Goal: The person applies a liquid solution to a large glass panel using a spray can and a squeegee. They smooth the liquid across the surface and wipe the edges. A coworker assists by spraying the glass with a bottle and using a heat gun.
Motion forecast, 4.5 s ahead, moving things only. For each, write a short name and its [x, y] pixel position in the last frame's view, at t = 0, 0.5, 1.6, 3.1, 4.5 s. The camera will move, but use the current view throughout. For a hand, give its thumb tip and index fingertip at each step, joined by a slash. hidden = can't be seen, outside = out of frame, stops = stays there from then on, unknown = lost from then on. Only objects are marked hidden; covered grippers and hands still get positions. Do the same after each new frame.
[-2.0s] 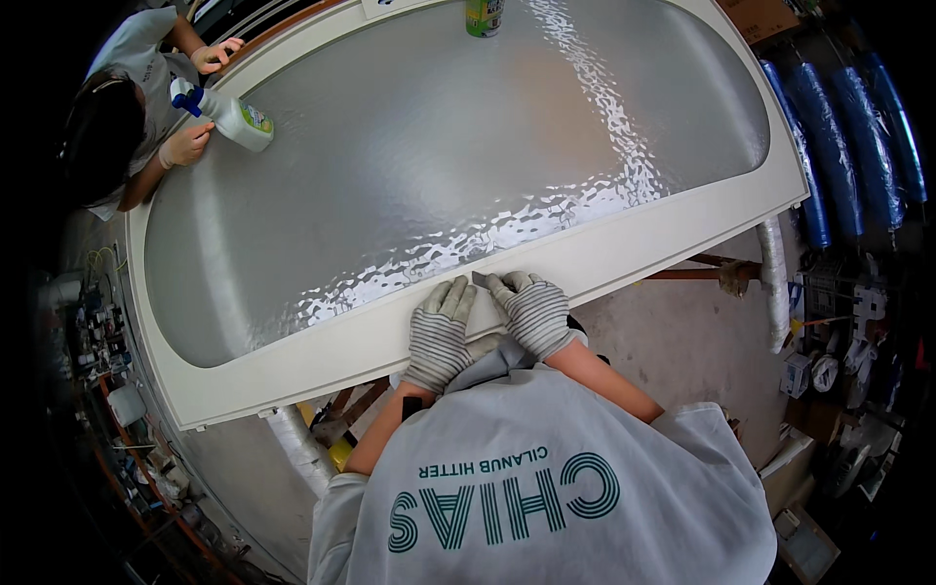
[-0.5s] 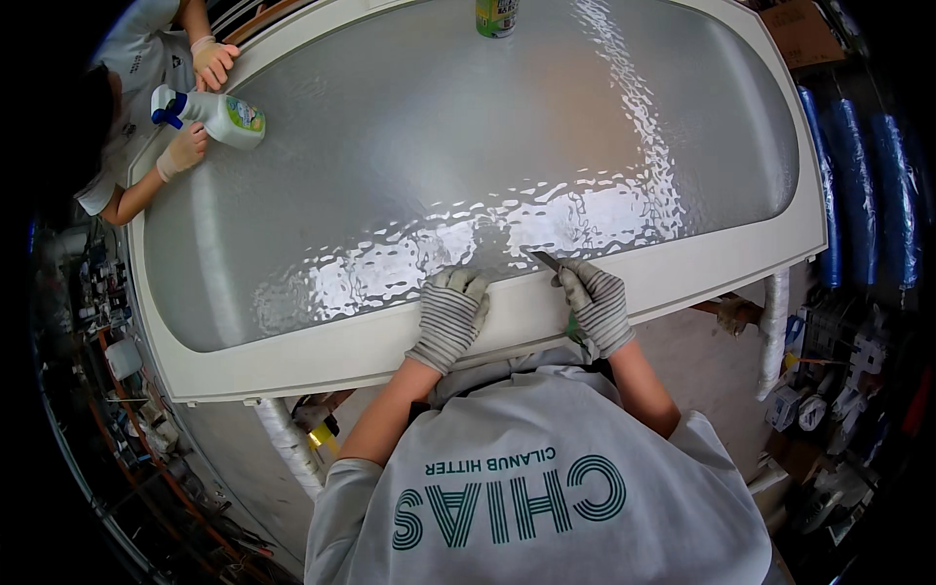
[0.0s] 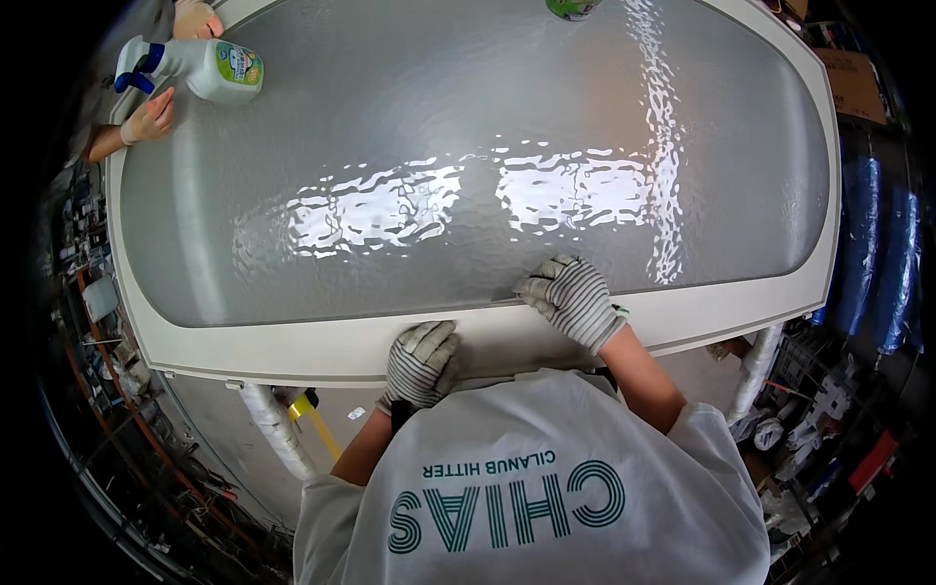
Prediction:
metal scraper blade with green cord: [510, 298] [485, 306] [448, 308] [449, 294] [452, 293]
right hand: [533, 299]/[522, 285] [511, 311]/[497, 302] [477, 306]/[453, 298] [479, 281]/[449, 286] [479, 280]/[452, 284]

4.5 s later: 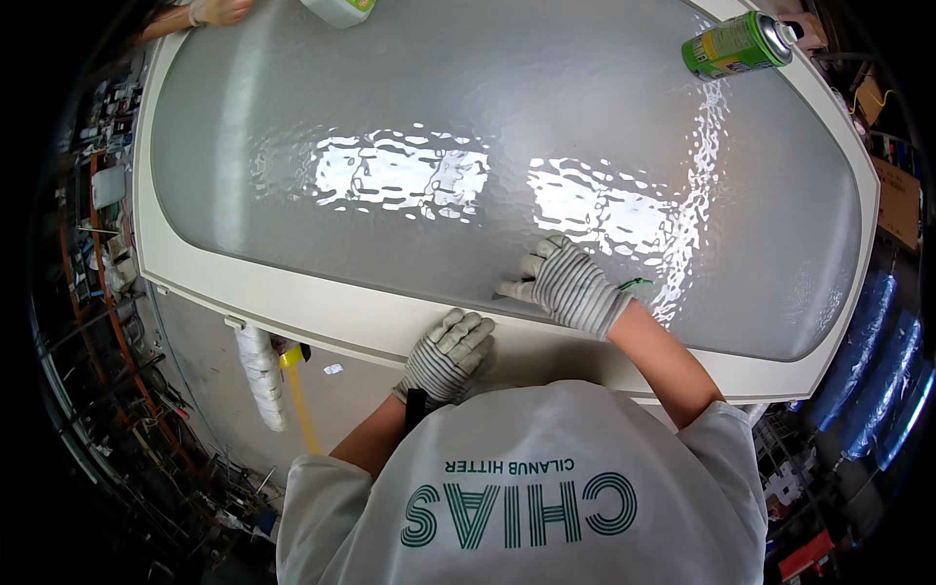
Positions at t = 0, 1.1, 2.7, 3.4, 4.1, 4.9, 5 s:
metal scraper blade with green cord: [500, 295] [515, 309] [476, 282] [517, 299] [539, 304] [527, 306] [513, 304]
right hand: [532, 291]/[503, 286] [541, 300]/[518, 299] [509, 281]/[483, 271] [544, 285]/[518, 286] [571, 297]/[543, 294] [550, 310]/[530, 293] [544, 309]/[523, 293]

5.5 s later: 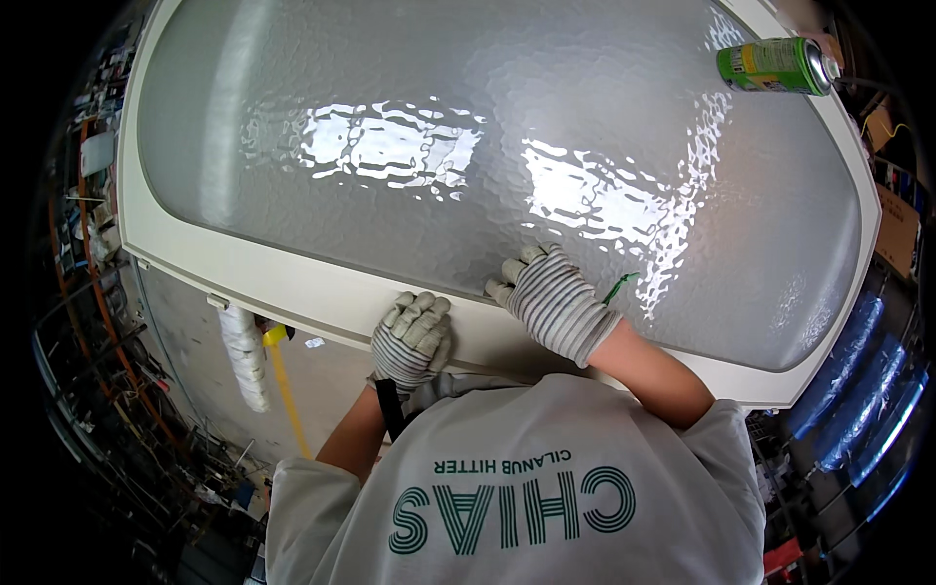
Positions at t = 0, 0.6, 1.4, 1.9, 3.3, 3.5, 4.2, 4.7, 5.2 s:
metal scraper blade with green cord: [490, 295] [481, 291] [509, 279] [433, 288] [428, 290] [497, 251] [520, 300] [483, 301] [502, 304]
left hand: [444, 338]/[444, 323] [445, 337]/[443, 324] [472, 326]/[472, 297] [431, 348]/[444, 327] [433, 338]/[442, 319] [397, 303]/[399, 282] [463, 316]/[448, 320] [458, 344]/[458, 330] [460, 349]/[460, 336]
right hand: [508, 299]/[494, 283] [514, 291]/[489, 283] [537, 289]/[519, 270] [464, 290]/[443, 279] [451, 290]/[453, 280] [512, 260]/[512, 257] [527, 304]/[530, 295] [512, 300]/[485, 294] [524, 299]/[498, 293]

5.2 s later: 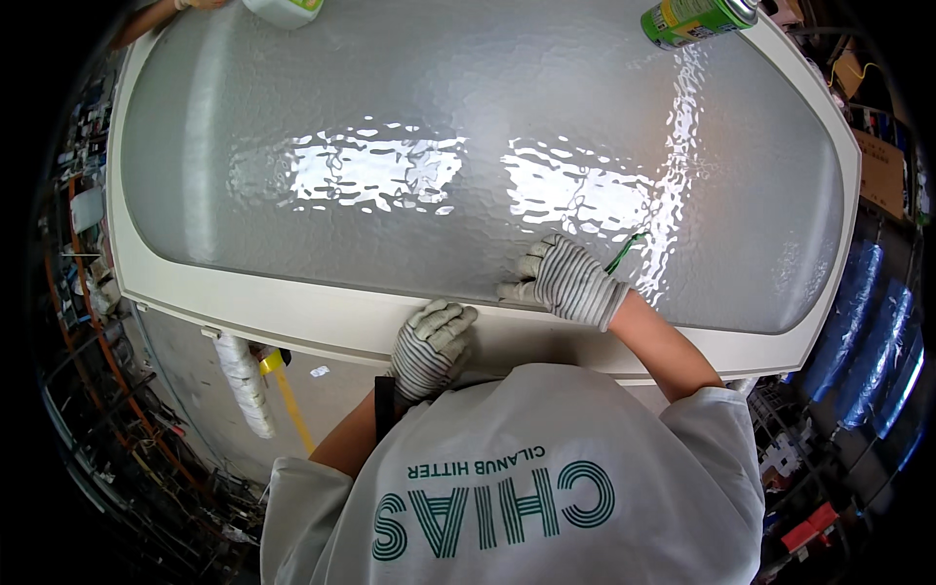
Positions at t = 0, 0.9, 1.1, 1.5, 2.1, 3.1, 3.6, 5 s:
metal scraper blade with green cord: [503, 298] [516, 301] [551, 306] [563, 308] [573, 285] [533, 293] [527, 299] [550, 307]
left hand: [465, 352]/[464, 338] [462, 348]/[461, 337] [461, 348]/[460, 337] [462, 346]/[461, 335] [500, 335]/[498, 325] [536, 360]/[544, 332] stops
right hand: [525, 290]/[497, 288] [545, 296]/[517, 292] [571, 302]/[545, 298] [582, 304]/[558, 299] [589, 284]/[575, 277] [551, 287]/[547, 282] [546, 292]/[540, 288] [553, 299]/[569, 293]

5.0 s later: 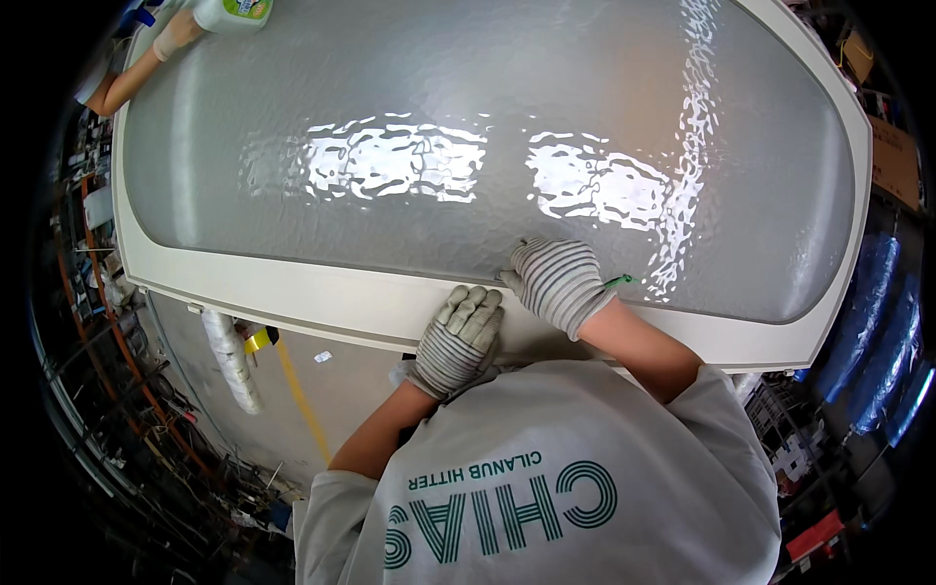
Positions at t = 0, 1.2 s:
metal scraper blade with green cord: [500, 281] [448, 271]
right hand: [502, 273]/[523, 267] [465, 263]/[469, 258]

